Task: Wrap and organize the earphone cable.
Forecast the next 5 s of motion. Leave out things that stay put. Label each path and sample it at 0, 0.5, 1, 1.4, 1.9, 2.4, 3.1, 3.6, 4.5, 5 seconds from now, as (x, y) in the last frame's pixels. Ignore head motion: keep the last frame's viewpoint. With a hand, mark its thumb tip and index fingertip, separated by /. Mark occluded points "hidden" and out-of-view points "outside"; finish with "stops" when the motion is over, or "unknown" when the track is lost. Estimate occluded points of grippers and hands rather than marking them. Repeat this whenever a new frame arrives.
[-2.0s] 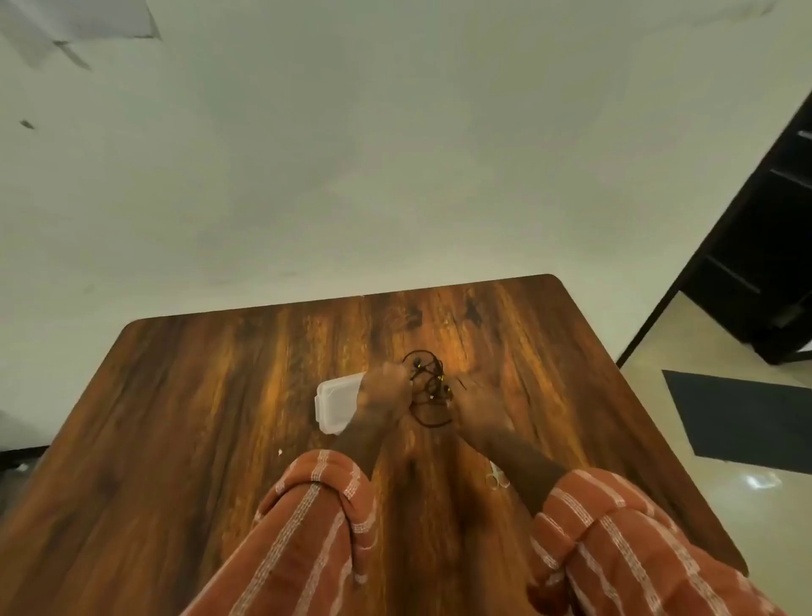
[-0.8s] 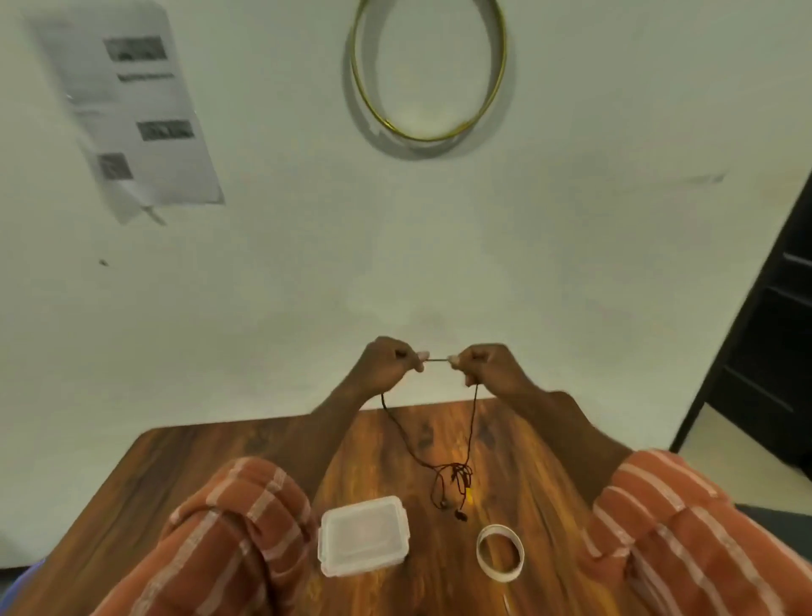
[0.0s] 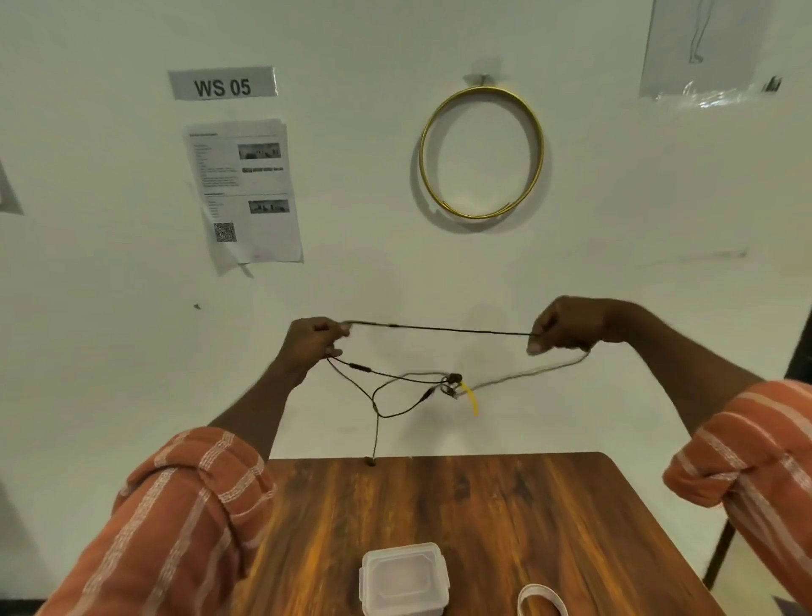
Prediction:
black earphones with yellow tag: (438, 377) (438, 337) (404, 362) (468, 370) (481, 345) (401, 355) (436, 336) (439, 326) (413, 365) (381, 304)
left hand: (347, 328)/(345, 338) (323, 311)/(321, 327) (391, 317)/(395, 326) (414, 320)/(422, 333) (415, 371)/(427, 384) (374, 255)/(377, 235) (405, 253)/(425, 247) (439, 315)/(465, 327) (417, 333)/(441, 350) (373, 250)/(381, 244)
right hand: (531, 351)/(538, 353) (546, 359)/(563, 371) (436, 310)/(442, 320) (422, 304)/(431, 321) (461, 258)/(461, 277) (420, 394)/(409, 403) (441, 354)/(432, 374) (476, 273)/(465, 295) (490, 293)/(485, 319) (424, 392)/(411, 405)

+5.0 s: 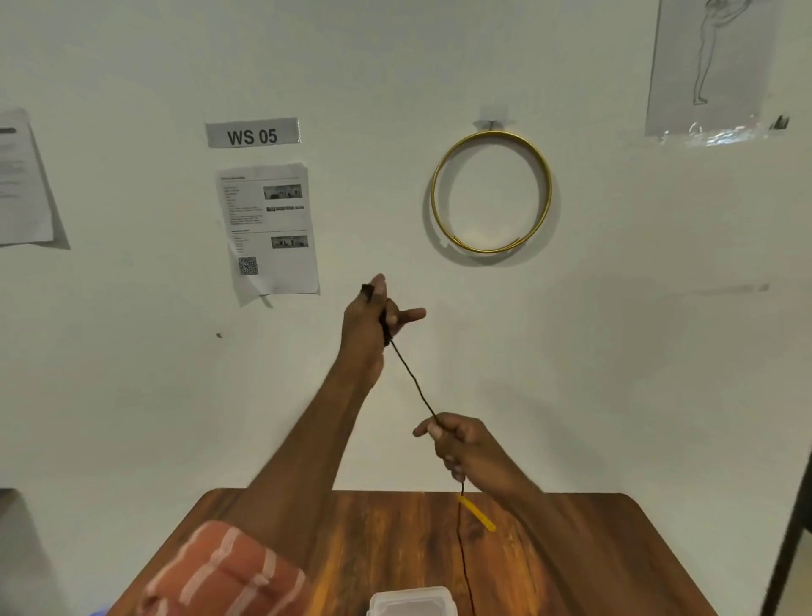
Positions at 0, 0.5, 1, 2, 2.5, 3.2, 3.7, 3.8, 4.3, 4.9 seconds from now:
black earphones with yellow tag: (390, 338) (433, 389) (376, 303) (408, 376) (428, 424) (442, 493) outside outside outside outside
left hand: (383, 287)/(391, 280) (438, 361)/(480, 381) (385, 272)/(400, 282) (407, 329)/(431, 324) (435, 393)/(463, 421) (427, 457)/(432, 483) outside outside outside outside
right hand: (432, 426)/(418, 439) (464, 335)/(458, 354) (424, 440)/(411, 438) (422, 435)/(415, 435) (465, 384)/(458, 402) (458, 465)/(449, 483) outside outside outside outside

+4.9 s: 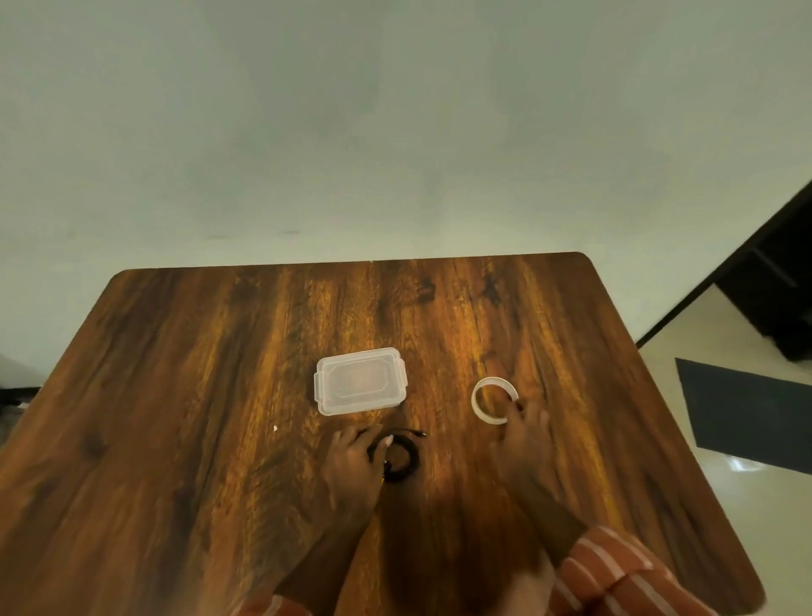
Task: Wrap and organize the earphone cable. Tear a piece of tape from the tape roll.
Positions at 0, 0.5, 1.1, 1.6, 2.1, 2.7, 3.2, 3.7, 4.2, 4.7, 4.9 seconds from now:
black earphones with yellow tag: (396, 455) (390, 473) stops
white tape roll: (495, 400) (447, 384) (385, 351) (389, 344) (395, 351) (396, 349) (394, 344) (395, 342) stops
left hand: (387, 437)/(380, 426) (450, 395)/(435, 348) (403, 351)/(381, 315) (391, 369)/(374, 321) (384, 371)/(368, 336) (388, 379)/(369, 350) (391, 367)/(373, 331) (361, 352)/(364, 337) (369, 352)/(368, 322) (362, 345)/(365, 326) (357, 335)/(364, 330)
right hand: (492, 432)/(505, 401) (462, 384)/(456, 388) (407, 372)/(395, 346) (395, 372)/(393, 338) (391, 383)/(392, 340) (394, 384)/(392, 341) (391, 380)/(398, 342) (387, 383)/(391, 336) (394, 382)/(399, 336) (389, 376)/(390, 332) (387, 376)/(389, 336)

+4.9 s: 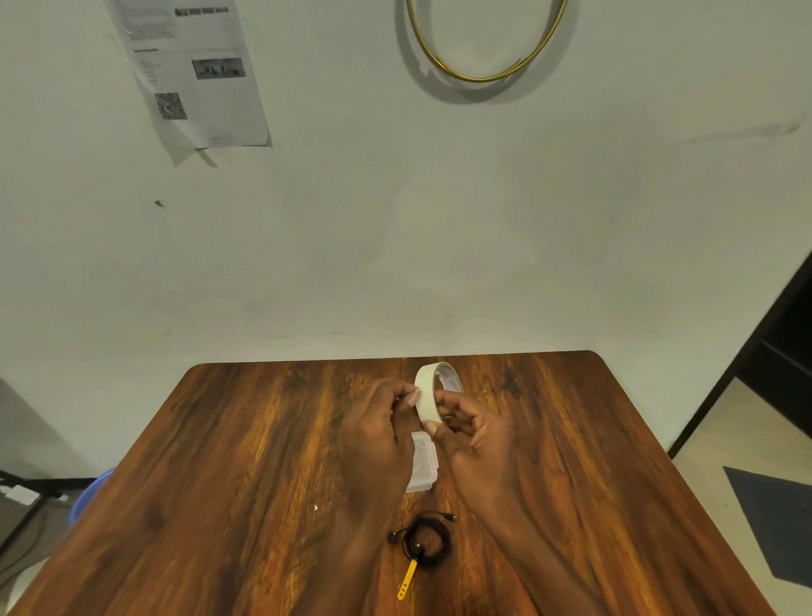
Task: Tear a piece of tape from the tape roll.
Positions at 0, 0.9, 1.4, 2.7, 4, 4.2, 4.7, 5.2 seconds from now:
white tape roll: (438, 394) (429, 402) (438, 440) (426, 466) (470, 449) (471, 445) (480, 438) (471, 464)
small metal scissors: hidden hidden hidden (522, 506) (446, 451) (449, 446) (457, 449) (492, 505)
left hand: (407, 395)/(412, 391) (404, 394)/(405, 389) (415, 411)/(414, 408) (393, 422)/(389, 417) (426, 396)/(425, 399) (427, 396)/(426, 398) (436, 395)/(437, 396) (447, 410)/(443, 405)
right hand: (428, 426)/(430, 394) (423, 425)/(423, 400) (436, 433)/(438, 418) (524, 515)/(509, 499) (443, 457)/(430, 447) (445, 452)/(432, 440) (447, 455)/(433, 445) (477, 503)/(454, 517)

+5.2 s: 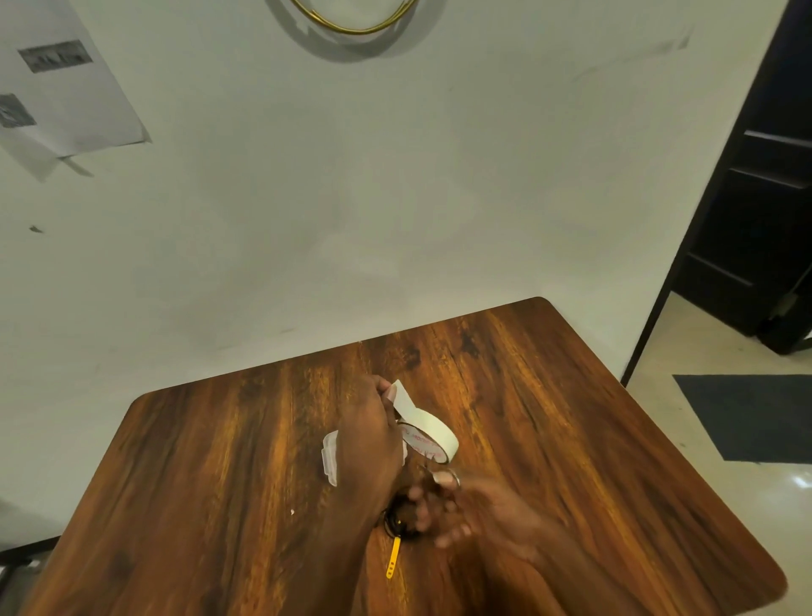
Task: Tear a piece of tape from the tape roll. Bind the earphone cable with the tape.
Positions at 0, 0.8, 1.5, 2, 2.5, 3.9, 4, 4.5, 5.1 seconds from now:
black earphones with yellow tag: (402, 518) (402, 518) (402, 518) (402, 518) (402, 518) (411, 488) (408, 481) (414, 473) (388, 467)
white tape roll: (429, 436) (417, 442) (457, 463) (489, 503) stops
small metal scissors: (445, 475) (493, 522) stops
piece of white tape: hidden hidden (383, 391) (388, 449) (415, 460) (453, 502) (439, 497) (416, 477) (389, 433)
left hand: (388, 391)/(385, 386) (386, 392)/(389, 390) (366, 384)/(369, 382) (378, 448)/(377, 441) (401, 453)/(402, 445) (407, 473)/(417, 482) (401, 462)/(418, 468) (410, 460)/(422, 452) (384, 437)/(393, 438)
right hand: (430, 477)/(412, 495) (409, 440)/(411, 416) (449, 476)/(455, 445) (417, 429)/(393, 458) (425, 466)/(423, 464) (453, 503)/(453, 499) (442, 495)/(442, 493) (412, 471)/(409, 466) (402, 448)/(400, 429)

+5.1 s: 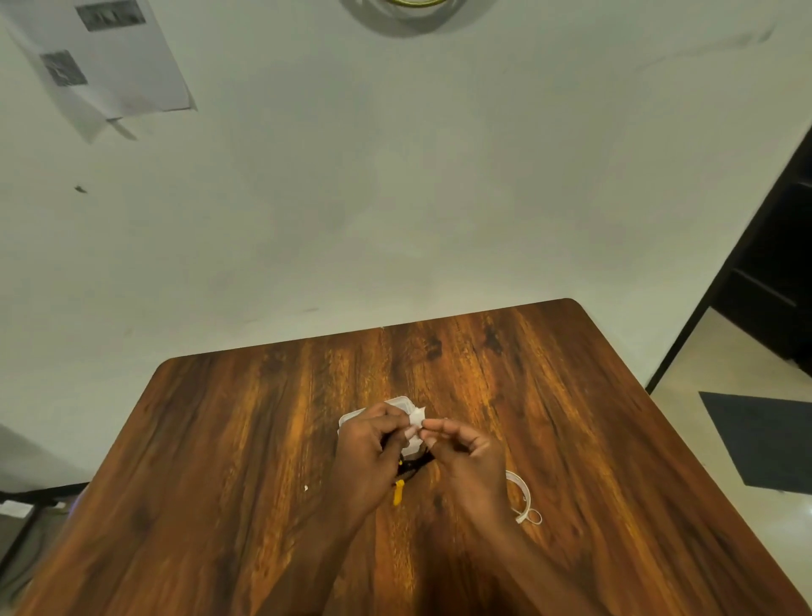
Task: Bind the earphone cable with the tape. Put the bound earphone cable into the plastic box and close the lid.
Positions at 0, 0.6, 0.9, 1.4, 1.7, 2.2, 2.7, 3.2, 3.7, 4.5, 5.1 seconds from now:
black earphones with yellow tag: (412, 457) (417, 460) (406, 455) (406, 477) (402, 487) (405, 510) (401, 461) (413, 503) (413, 494) (399, 488) (408, 482)
piece of white tape: (415, 423) (414, 429) (409, 432) (405, 453) (401, 460) (408, 481) (399, 438) (418, 477) (415, 464) (407, 469) (410, 470)
clear plastic lid: (378, 417) (378, 417) (378, 417) (378, 417) (378, 417) (378, 417) (376, 423) (395, 463) (370, 450) (325, 443) (411, 466)
clear plastic box: (378, 422) (378, 422) (378, 422) (378, 422) (378, 422) (378, 422) (377, 427) (395, 467) (399, 489) stops
left hand: (409, 427)/(419, 429) (403, 423)/(420, 415) (407, 426)/(418, 415) (407, 448)/(406, 457) (392, 465)/(402, 450) (403, 476)/(408, 477) (346, 433)/(342, 435) (352, 474)/(357, 472) (331, 477)/(341, 483) (287, 468)/(288, 464) (374, 463)/(375, 459)
right hand: (426, 439)/(426, 420) (427, 436)/(427, 426) (424, 435)/(424, 430) (413, 445)/(411, 438) (411, 457)/(407, 453) (411, 490)/(409, 489) (410, 444)/(406, 445) (426, 491)/(423, 494) (430, 473)/(425, 475) (410, 475)/(420, 469) (453, 448)/(449, 441)

